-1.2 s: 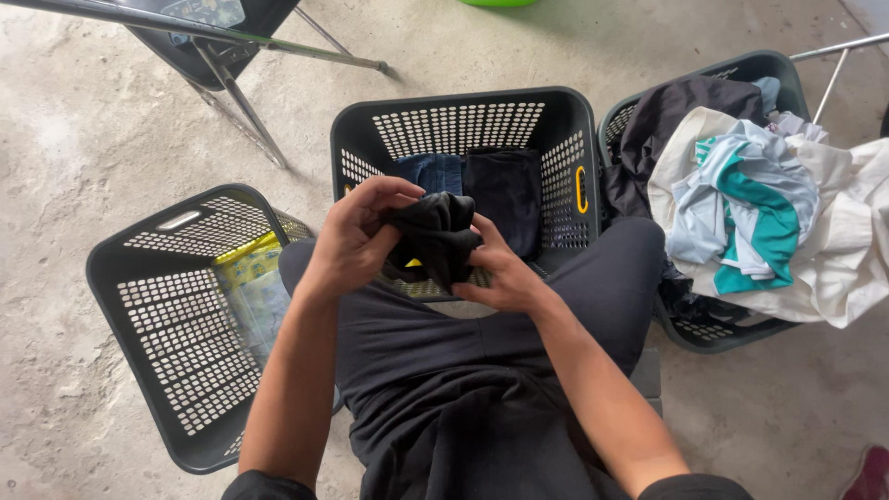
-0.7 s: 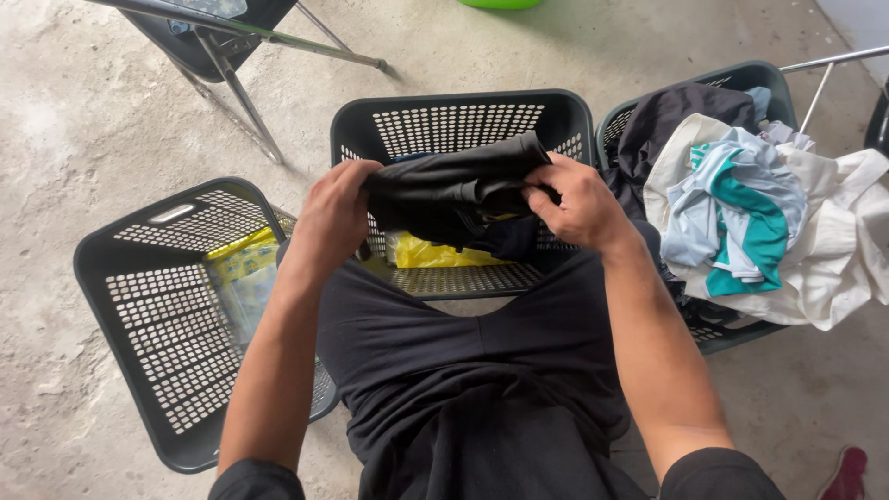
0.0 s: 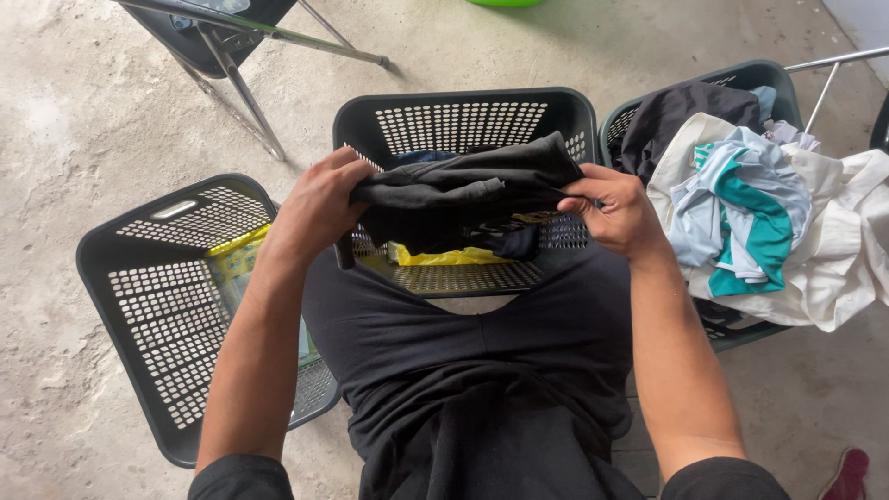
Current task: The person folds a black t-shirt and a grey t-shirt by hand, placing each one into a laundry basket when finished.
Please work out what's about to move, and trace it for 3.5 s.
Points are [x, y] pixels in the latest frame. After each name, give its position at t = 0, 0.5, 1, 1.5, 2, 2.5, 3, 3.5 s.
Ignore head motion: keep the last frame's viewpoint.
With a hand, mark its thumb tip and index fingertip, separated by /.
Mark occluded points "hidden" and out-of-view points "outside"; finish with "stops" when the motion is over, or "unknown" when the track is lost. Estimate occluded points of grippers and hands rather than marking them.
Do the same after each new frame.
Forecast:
black t-shirt: [458, 197] [477, 190] [355, 258] [325, 266] [343, 275] [337, 264] [329, 279] [350, 285]
left hand: [371, 198]/[371, 176] [370, 196]/[374, 184] [262, 294]/[262, 279] [307, 340]/[302, 323] [306, 343]/[301, 319] [325, 337]/[318, 307] [312, 349]/[303, 342] [327, 358]/[317, 356]
right hand: [557, 201]/[564, 195] [591, 203]/[593, 204] [467, 276]/[469, 265] [362, 322]/[336, 282] [416, 274]/[409, 269] [341, 326]/[322, 302] [349, 277]/[350, 279] [372, 266]/[371, 274]

